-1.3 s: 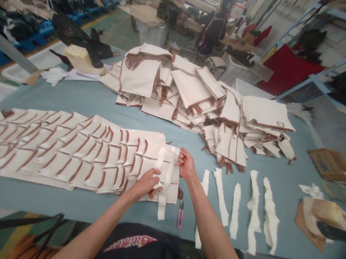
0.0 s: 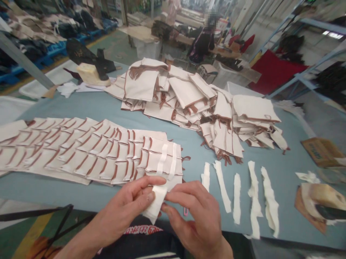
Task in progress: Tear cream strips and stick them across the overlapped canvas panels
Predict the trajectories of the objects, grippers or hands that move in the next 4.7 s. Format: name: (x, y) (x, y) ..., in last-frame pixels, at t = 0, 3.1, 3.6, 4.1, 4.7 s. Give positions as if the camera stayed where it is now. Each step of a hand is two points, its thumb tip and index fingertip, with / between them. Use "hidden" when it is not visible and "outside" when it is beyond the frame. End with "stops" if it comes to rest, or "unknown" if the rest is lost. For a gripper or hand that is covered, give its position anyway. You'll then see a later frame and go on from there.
folded cream strip bundle: (156, 201) hidden hidden (88, 214) (93, 218)
torn cream strip: hidden (134, 139) (117, 151) stops
right hand: (170, 200)/(169, 200) (149, 142)/(149, 145) (144, 174)/(142, 166) (97, 207)/(87, 204) (98, 214)/(87, 216)

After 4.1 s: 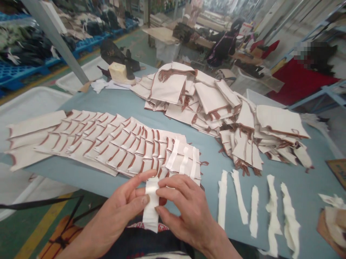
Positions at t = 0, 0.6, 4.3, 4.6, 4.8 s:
folded cream strip bundle: (151, 204) (154, 208) hidden (141, 182) (145, 198)
left hand: (151, 194)/(154, 175) (152, 196)/(157, 183) unknown
right hand: (160, 199)/(157, 196) (159, 205)/(155, 206) unknown

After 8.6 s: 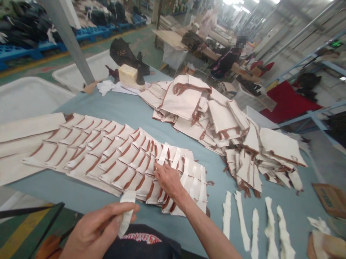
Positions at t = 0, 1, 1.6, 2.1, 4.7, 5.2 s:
folded cream strip bundle: (126, 211) (152, 237) (158, 247) (153, 237) (111, 198) (106, 194)
torn cream strip: hidden hidden hidden hidden (162, 124) (151, 151)
left hand: (126, 216)/(133, 213) (154, 234)/(154, 205) (159, 235)/(157, 206) (161, 234)/(155, 203) (111, 195)/(114, 209) (106, 190)/(107, 192)
right hand: (155, 174)/(150, 169) (158, 238)/(157, 240) (164, 235)/(162, 245) (166, 216)/(163, 220) (162, 120)/(162, 123) (141, 173)/(140, 170)

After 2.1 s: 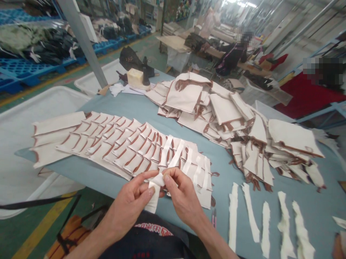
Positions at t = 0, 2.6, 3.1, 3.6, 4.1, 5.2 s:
folded cream strip bundle: (155, 191) (122, 169) (119, 167) (128, 162) (143, 173) (173, 187)
torn cream strip: hidden (165, 116) (156, 141) (154, 146) stops
left hand: (160, 186)/(158, 173) (123, 164)/(125, 178) (119, 162)/(120, 168) (132, 154)/(137, 157) (146, 167)/(150, 167) (177, 179)/(176, 179)
right hand: (165, 174)/(163, 182) (164, 110)/(165, 114) (147, 157)/(147, 154) (135, 171)/(132, 164) (147, 178)/(144, 180) (177, 187)/(177, 190)

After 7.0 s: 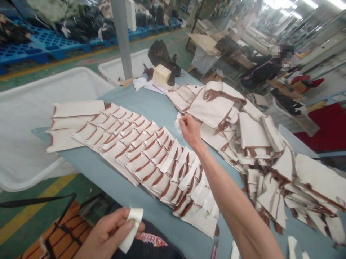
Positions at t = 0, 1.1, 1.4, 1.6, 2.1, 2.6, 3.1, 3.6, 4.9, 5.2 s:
folded cream strip bundle: (131, 228) (148, 205) (161, 216) (165, 219) (171, 238) (170, 232) (168, 234) (165, 227) hidden hidden
torn cream strip: (178, 124) (161, 148) stops
torn cream strip: hidden hidden hidden hidden hidden hidden hidden hidden (190, 126) (177, 115)
left hand: (137, 221)/(140, 229) (152, 198)/(153, 191) (168, 215)/(161, 198) (174, 223)/(170, 212) (177, 246)/(182, 219) (183, 256)/(174, 211) (176, 235)/(173, 211) (170, 226)/(164, 207) unknown
right hand: (182, 120)/(181, 122) (172, 197)/(172, 195) (164, 228)/(165, 227) (168, 224)/(165, 226) (176, 230)/(173, 234) (177, 225)/(175, 233) (178, 230)/(173, 235) (172, 226)/(169, 230) (207, 108)/(204, 112) (185, 107)/(182, 110)

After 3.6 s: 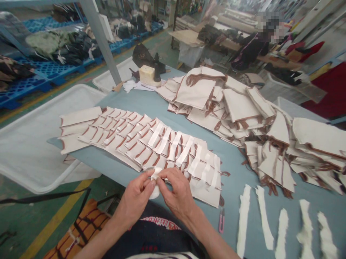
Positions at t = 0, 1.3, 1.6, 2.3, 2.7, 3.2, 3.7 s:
folded cream strip bundle: (155, 182) hidden hidden (118, 163) (125, 156) (136, 163) (141, 174)
torn cream strip: hidden (176, 110) (162, 103) (142, 132) stops
right hand: (159, 179)/(157, 183) (181, 88)/(180, 92) (162, 91)/(161, 95) (141, 144)/(138, 137) (131, 162)/(125, 155) (141, 167)/(137, 169) (146, 169)/(146, 175)

